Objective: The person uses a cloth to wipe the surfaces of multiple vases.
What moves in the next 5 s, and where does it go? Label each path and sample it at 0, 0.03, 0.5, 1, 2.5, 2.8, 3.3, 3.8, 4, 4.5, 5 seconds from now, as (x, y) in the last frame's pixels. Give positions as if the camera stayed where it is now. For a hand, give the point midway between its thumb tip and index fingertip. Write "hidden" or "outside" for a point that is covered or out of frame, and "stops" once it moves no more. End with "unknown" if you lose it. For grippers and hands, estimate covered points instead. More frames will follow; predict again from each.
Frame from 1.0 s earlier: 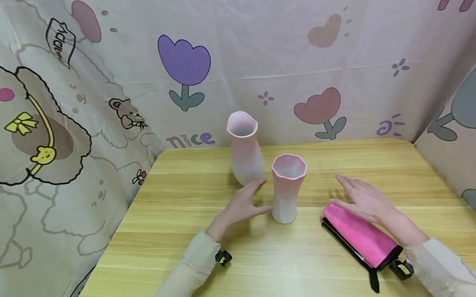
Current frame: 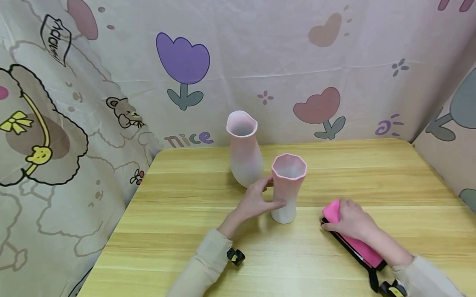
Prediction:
pink cloth with black trim: (358, 238) (358, 237) (359, 235) (360, 234) (312, 196) (312, 195) (319, 187) (315, 194) (315, 201) (319, 212) (326, 220)
right hand: (330, 217) (330, 218) (328, 220) (329, 217) (303, 176) (301, 175) (308, 174) (301, 180) (297, 186) (292, 197) (289, 212)

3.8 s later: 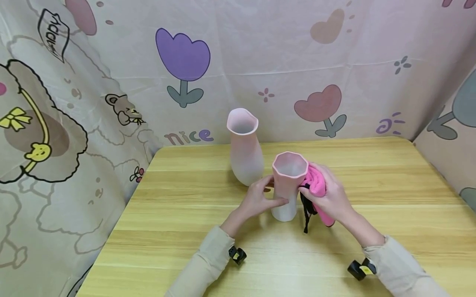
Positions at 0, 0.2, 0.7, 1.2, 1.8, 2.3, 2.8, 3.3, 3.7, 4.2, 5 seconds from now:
pink cloth with black trim: (316, 192) (315, 200) (320, 211) (327, 218) (322, 209) (325, 189) (325, 185) (320, 204) (322, 211) (328, 220) (322, 201)
right hand: (302, 179) (298, 184) (293, 195) (290, 210) (296, 195) (309, 173) (308, 173) (298, 190) (293, 199) (292, 214) (300, 182)

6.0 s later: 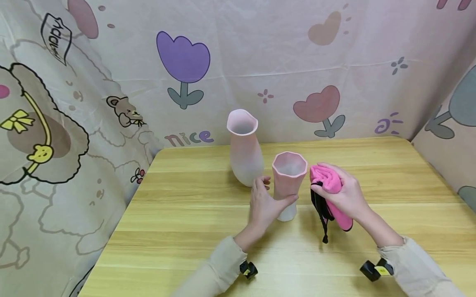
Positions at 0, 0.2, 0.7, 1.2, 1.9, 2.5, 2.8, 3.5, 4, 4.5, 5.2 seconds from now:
pink cloth with black trim: (329, 194) (328, 195) (328, 197) (329, 199) (328, 199) (323, 175) (318, 181) (317, 210) (325, 215) (318, 205) (324, 185)
right hand: (313, 177) (311, 178) (311, 179) (311, 181) (311, 181) (309, 161) (304, 167) (289, 195) (287, 208) (292, 190) (303, 170)

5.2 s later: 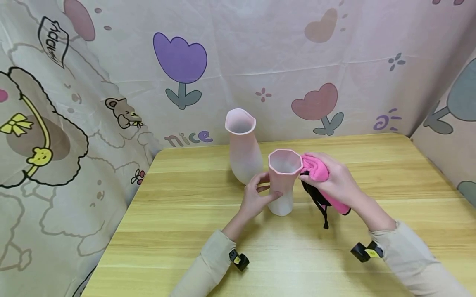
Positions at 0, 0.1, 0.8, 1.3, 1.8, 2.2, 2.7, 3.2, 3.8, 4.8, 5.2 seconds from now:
pink cloth with black trim: (322, 183) (322, 181) (321, 180) (314, 201) (317, 212) (323, 214) (320, 212) (318, 207) (319, 201) (320, 186) (318, 184)
right hand: (301, 168) (302, 166) (301, 165) (292, 183) (288, 199) (288, 207) (288, 201) (288, 194) (291, 186) (299, 170) (301, 168)

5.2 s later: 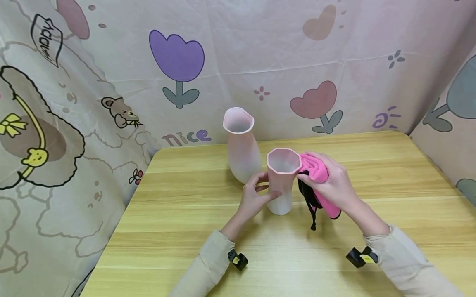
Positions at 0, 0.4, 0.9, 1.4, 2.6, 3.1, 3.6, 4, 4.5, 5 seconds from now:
pink cloth with black trim: (318, 183) (318, 182) (319, 182) (319, 183) (321, 189) (320, 188) (318, 169) (314, 179) (313, 195) (316, 208)
right hand: (300, 167) (304, 167) (306, 167) (306, 167) (308, 172) (307, 171) (305, 156) (299, 164) (293, 178) (287, 194)

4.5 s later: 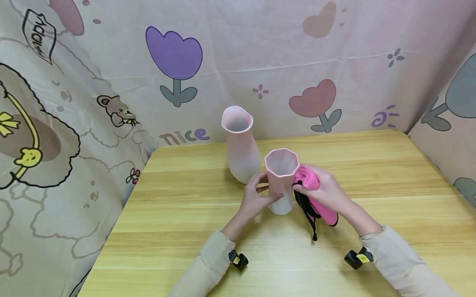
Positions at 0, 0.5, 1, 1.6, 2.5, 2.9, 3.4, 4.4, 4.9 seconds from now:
pink cloth with black trim: (312, 195) (316, 207) (322, 213) (318, 205) (319, 181) (317, 182) (312, 201) (322, 215) (318, 210)
right hand: (292, 178) (287, 193) (287, 204) (288, 189) (300, 163) (298, 165) (291, 184) (288, 204) (288, 194)

